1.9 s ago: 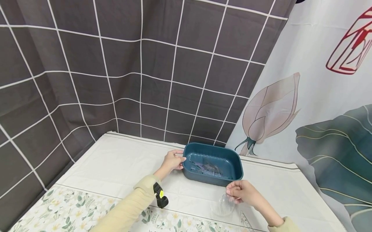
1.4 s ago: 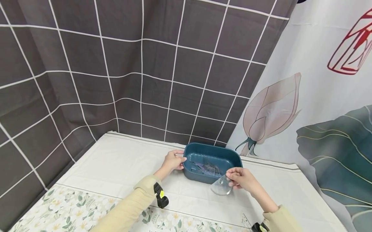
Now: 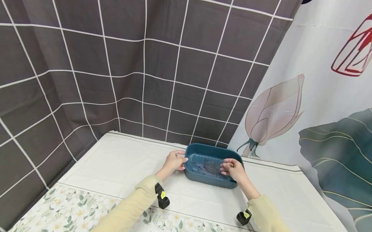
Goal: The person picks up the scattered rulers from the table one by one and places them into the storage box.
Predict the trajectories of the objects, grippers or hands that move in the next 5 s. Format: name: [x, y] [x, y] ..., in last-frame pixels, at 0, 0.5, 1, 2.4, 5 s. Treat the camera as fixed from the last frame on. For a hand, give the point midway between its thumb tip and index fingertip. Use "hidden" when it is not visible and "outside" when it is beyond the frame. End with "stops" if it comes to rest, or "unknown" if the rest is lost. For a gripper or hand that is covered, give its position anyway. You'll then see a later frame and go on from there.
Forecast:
right hand: [227, 164] [225, 167] [224, 168] [237, 167] outside

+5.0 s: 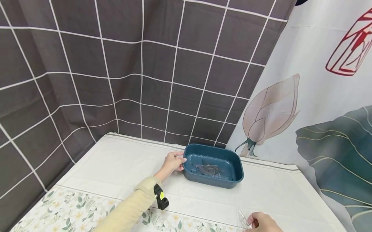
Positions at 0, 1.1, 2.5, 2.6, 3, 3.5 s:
clear plastic triangle ruler: [242, 220] [236, 188] [216, 170] [216, 170] [214, 170] [212, 170]
right hand: [250, 231] [243, 187] [228, 171] stops

